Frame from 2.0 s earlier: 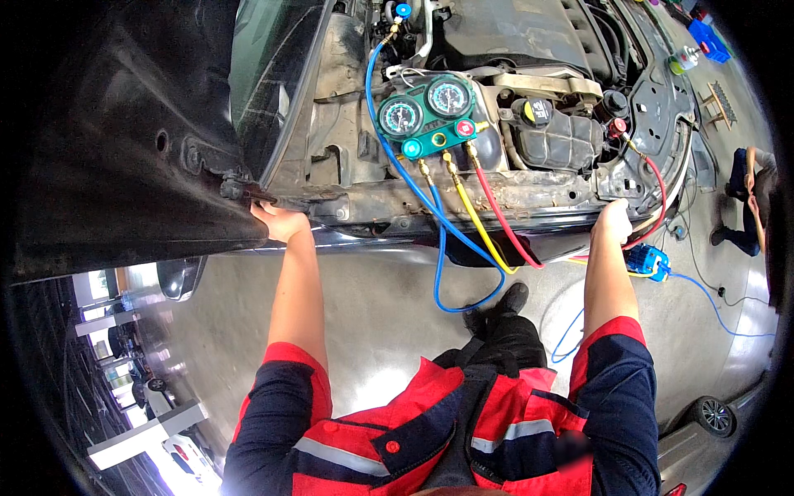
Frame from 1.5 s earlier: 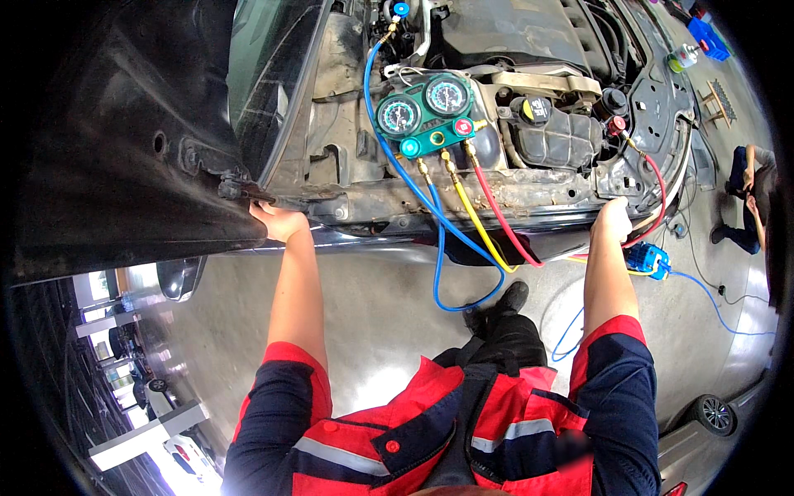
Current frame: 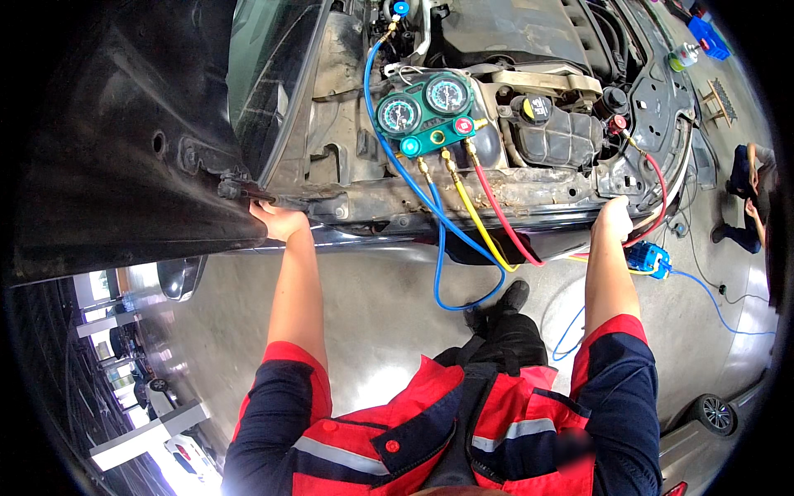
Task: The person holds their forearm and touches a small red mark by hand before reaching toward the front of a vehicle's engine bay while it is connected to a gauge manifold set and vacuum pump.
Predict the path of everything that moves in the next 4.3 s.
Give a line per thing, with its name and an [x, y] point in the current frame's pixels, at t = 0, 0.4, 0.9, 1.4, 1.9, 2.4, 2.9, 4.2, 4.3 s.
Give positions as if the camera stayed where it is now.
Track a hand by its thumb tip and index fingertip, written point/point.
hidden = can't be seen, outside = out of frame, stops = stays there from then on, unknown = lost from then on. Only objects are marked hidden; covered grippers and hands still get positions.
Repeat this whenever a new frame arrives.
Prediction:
left hand: [262, 201]/[250, 201] [261, 202]/[250, 200] [262, 201]/[251, 200] [262, 201]/[251, 200] [262, 201]/[251, 201] [263, 200]/[249, 201] [263, 200]/[251, 201] [456, 385]/[448, 375] [455, 376]/[448, 367]
right hand: [624, 201]/[617, 223] [625, 201]/[617, 223] [624, 201]/[618, 224] [625, 200]/[617, 225] [625, 199]/[618, 225] [625, 200]/[618, 225] [625, 199]/[618, 223] [614, 188]/[604, 204] [613, 185]/[605, 201]

